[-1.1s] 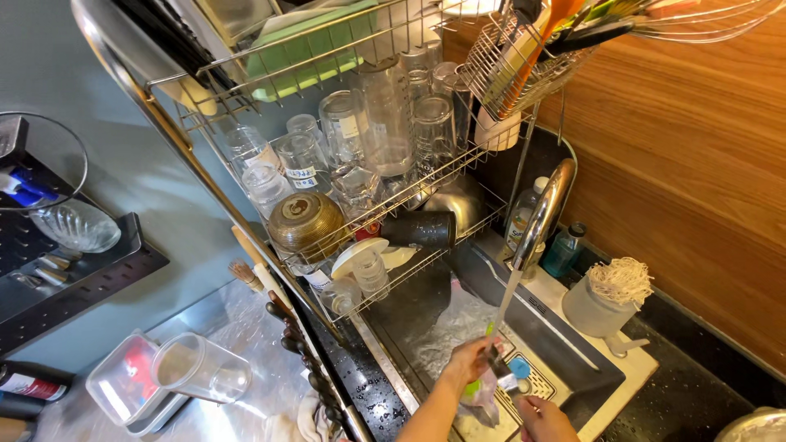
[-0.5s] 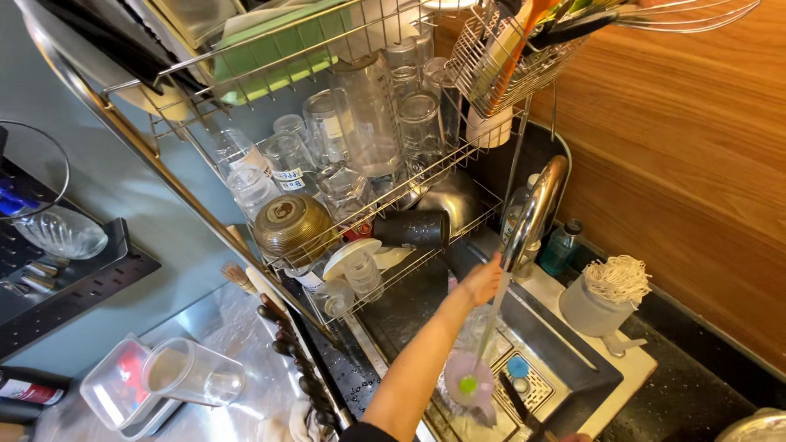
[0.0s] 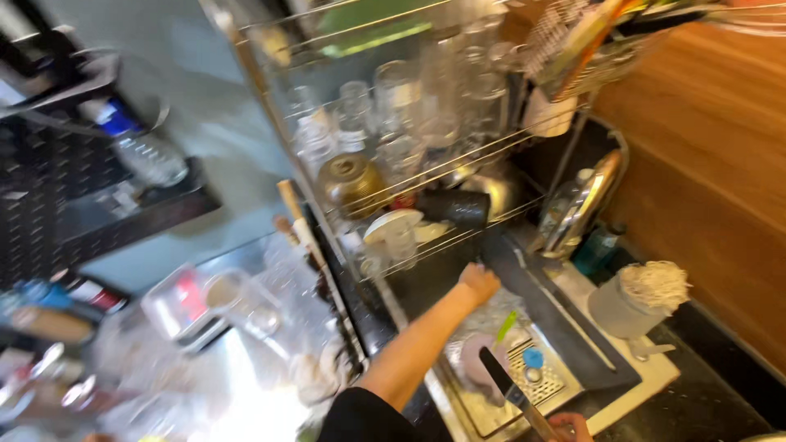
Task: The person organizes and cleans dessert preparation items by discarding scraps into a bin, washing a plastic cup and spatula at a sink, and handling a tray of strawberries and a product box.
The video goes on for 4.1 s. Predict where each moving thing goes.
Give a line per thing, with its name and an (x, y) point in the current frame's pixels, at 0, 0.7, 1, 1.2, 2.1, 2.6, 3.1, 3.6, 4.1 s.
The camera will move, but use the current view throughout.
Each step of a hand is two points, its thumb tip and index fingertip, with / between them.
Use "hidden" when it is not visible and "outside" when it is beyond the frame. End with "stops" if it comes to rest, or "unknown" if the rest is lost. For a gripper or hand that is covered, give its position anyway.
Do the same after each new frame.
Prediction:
metal spatula with wooden handle: (516, 395) outside (387, 440) outside hidden hidden hidden hidden outside
white striped dish towel: (321, 372) (328, 393) (244, 381) outside hidden hidden outside (202, 428) (285, 400)
left hand: (498, 299)/(495, 279) (349, 382)/(303, 364) (229, 389)/(216, 385) outside unknown
right hand: (541, 427)/(552, 421) (375, 420)/(389, 384) (401, 410)/(399, 398) (404, 412)/(407, 417) unknown

